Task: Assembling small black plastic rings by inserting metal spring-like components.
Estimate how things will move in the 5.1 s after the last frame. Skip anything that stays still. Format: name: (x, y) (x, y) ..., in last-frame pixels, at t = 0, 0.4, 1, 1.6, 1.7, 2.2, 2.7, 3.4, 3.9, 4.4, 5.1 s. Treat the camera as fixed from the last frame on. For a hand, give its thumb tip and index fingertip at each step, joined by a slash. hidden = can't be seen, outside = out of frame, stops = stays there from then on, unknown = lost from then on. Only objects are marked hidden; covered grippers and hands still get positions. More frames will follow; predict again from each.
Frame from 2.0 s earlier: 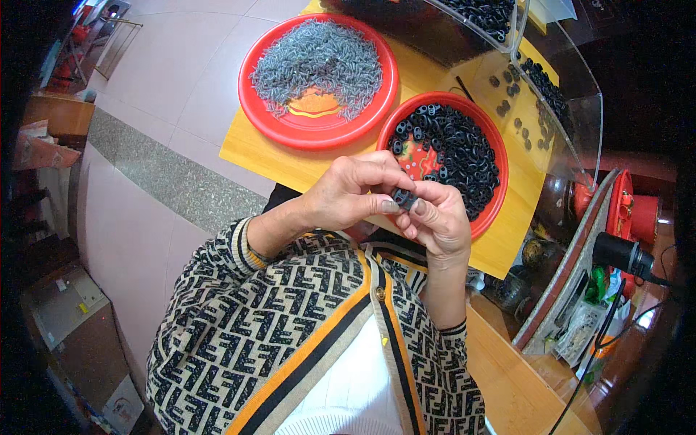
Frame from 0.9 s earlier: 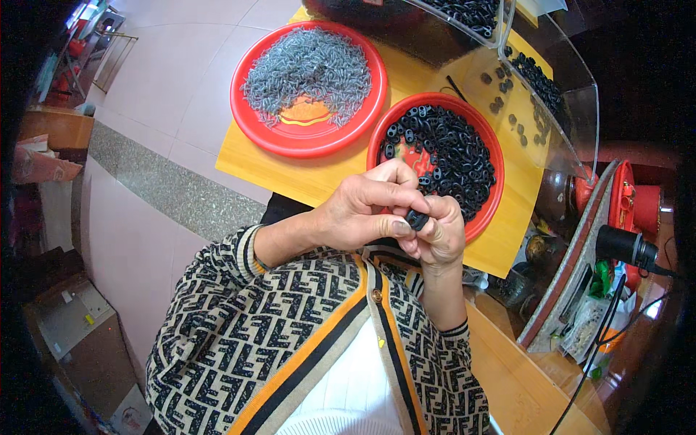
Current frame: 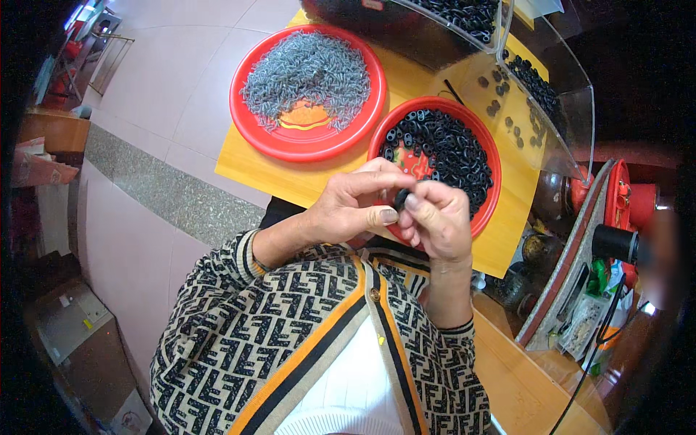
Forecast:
small black plastic ring insert: hidden hidden hidden hidden hidden hidden (417, 192) (415, 200) (409, 206) (408, 204) (407, 210)
small metal spring: hidden hidden hidden hidden hidden (320, 128) (374, 174) (395, 192) (401, 204) stops
left hand: (397, 217)/(412, 186) (329, 196)/(334, 166) (301, 145)/(303, 132) (330, 133)/(331, 127) (327, 133)/(327, 128) (312, 127)/(312, 120) (366, 175)/(374, 165) (391, 194)/(393, 175) (396, 207)/(401, 185) (398, 209)/(403, 187) (399, 215)/(407, 200)
right hand: (412, 196)/(403, 202) (484, 131)/(480, 134) (429, 156)/(434, 153) (423, 158)/(431, 153) (422, 160)/(430, 154) (426, 167)/(434, 166) (421, 190)/(418, 179) (417, 204)/(417, 191) (411, 213)/(413, 197) (411, 211)/(413, 197) (412, 217)/(409, 209)

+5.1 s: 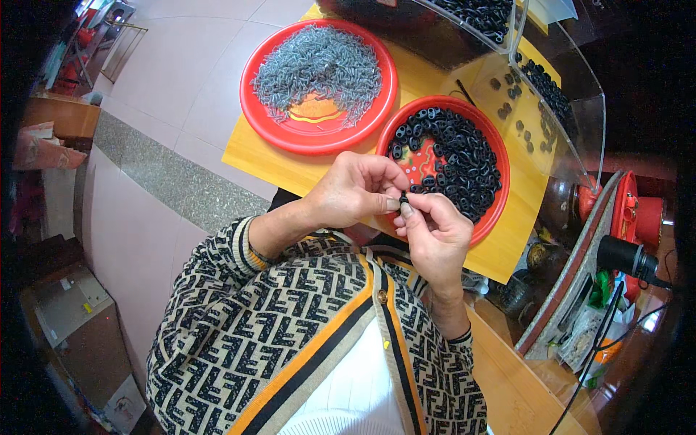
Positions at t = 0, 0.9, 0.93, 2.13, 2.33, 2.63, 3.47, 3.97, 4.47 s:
small black plastic ring insert: (405, 200) (426, 192) (424, 192) (414, 178) (410, 185) (404, 185) (406, 177) (409, 181) (402, 185)
small metal spring: (402, 194) (417, 191) (415, 191) (406, 178) (402, 188) (397, 189) (400, 177) (402, 183) (396, 190)
left hand: (396, 205)/(405, 190) (388, 136)/(404, 129) (387, 137)/(403, 130) (382, 197)/(392, 183) (373, 185)/(384, 170) (374, 179)/(380, 170) (384, 193)/(396, 180) (382, 200)/(391, 176) (381, 201)/(388, 172)
right hand: (410, 208)/(407, 199) (425, 197)/(426, 188) (425, 197)/(425, 188) (418, 182)/(415, 172) (412, 189)/(414, 180) (407, 189)/(407, 181) (415, 178)/(411, 169) (414, 185)/(413, 176) (403, 190)/(406, 182)

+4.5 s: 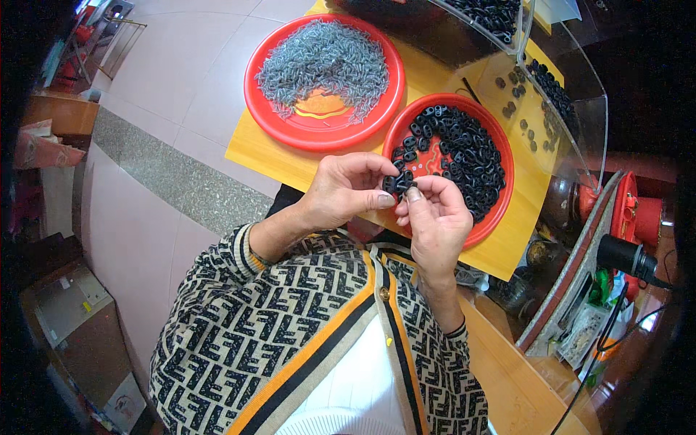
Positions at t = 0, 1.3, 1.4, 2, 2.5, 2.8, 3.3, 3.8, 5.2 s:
small black plastic ring insert: (411, 186) (409, 202) (409, 202) (412, 217) (413, 205) (408, 201) hidden hidden hidden
black oval plastic shell: (389, 185) (400, 199) (400, 199) (404, 214) (406, 202) (405, 200) hidden hidden hidden
left hand: (390, 201)/(397, 172) (396, 214)/(403, 191) (396, 213)/(403, 191) (402, 231)/(415, 207) (402, 221)/(412, 197) (398, 218)/(409, 191) (371, 199)/(379, 181) unknown
right hand: (411, 190)/(415, 182) (417, 202)/(398, 187) (416, 202)/(397, 187) (418, 212)/(401, 201) (422, 205)/(406, 195) (415, 199)/(408, 204) (472, 140)/(469, 134) (417, 149)/(427, 146) (461, 164)/(466, 156)

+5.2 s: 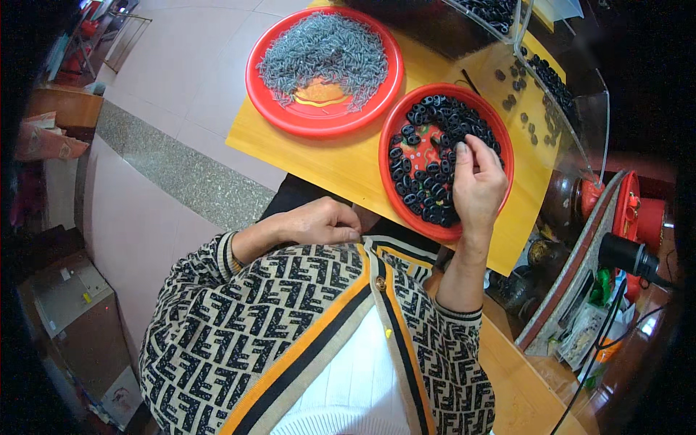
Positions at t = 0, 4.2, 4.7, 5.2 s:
left hand: (355, 238)/(354, 235) (251, 261)/(261, 241) (338, 276)/(351, 256) (394, 302)/(408, 289)

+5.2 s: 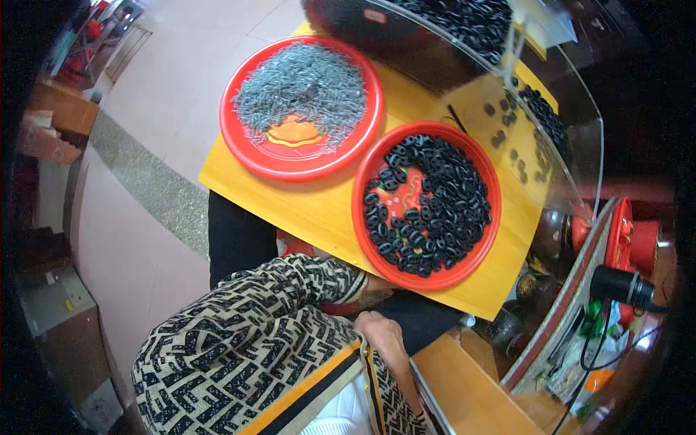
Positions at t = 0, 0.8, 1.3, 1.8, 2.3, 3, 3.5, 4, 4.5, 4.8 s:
small black plastic ring insert: hidden hidden hidden hidden hidden hidden (394, 244) (374, 239) stops
small metal spring: hidden hidden hidden hidden hidden (359, 238) (371, 254) (370, 240) stops
left hand: (376, 299)/(387, 286) (339, 286)/(340, 285) (350, 271)/(349, 270) (331, 283)/(340, 274) (341, 276)/(344, 269) (355, 238)/(355, 234) (364, 249)/(366, 245) (365, 242)/(368, 239) (364, 241)/(365, 234) (361, 237)/(363, 222)
right hand: (361, 328)/(365, 326) (358, 285)/(361, 286) (364, 273)/(369, 277) (341, 276)/(340, 286) (348, 270)/(344, 286) (387, 251)/(370, 240) (397, 243)/(396, 234) (377, 244)/(386, 233) (388, 240)/(384, 230) (380, 247)/(382, 233)

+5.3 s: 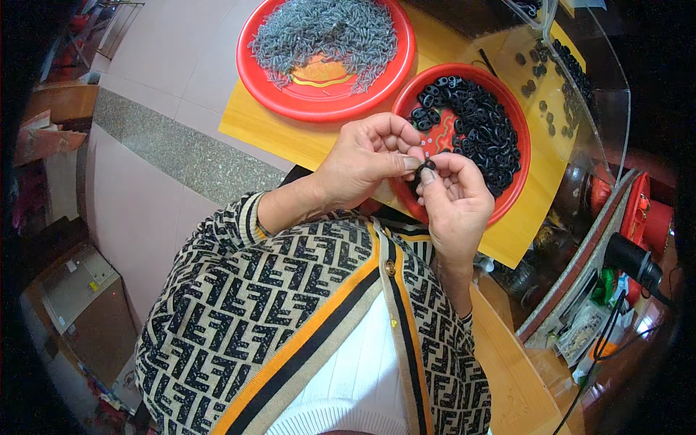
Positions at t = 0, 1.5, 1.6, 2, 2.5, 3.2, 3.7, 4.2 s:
small black plastic ring insert: (428, 165) (438, 180) (440, 181) (455, 179) (454, 167) (447, 176) (444, 161) (433, 156)
small metal spring: (426, 158) hidden hidden (450, 174) (449, 163) (441, 171) (437, 158) (426, 156)
left hand: (414, 161)/(416, 140) (406, 193)/(426, 154) (393, 208)/(423, 159) unknown
right hand: (424, 172)/(432, 158) (433, 184)/(438, 176) (434, 185)/(439, 177) (456, 182)/(458, 175) (457, 169)/(458, 162) (449, 180)/(449, 174) (442, 164)/(445, 158) (428, 160)/(434, 154)

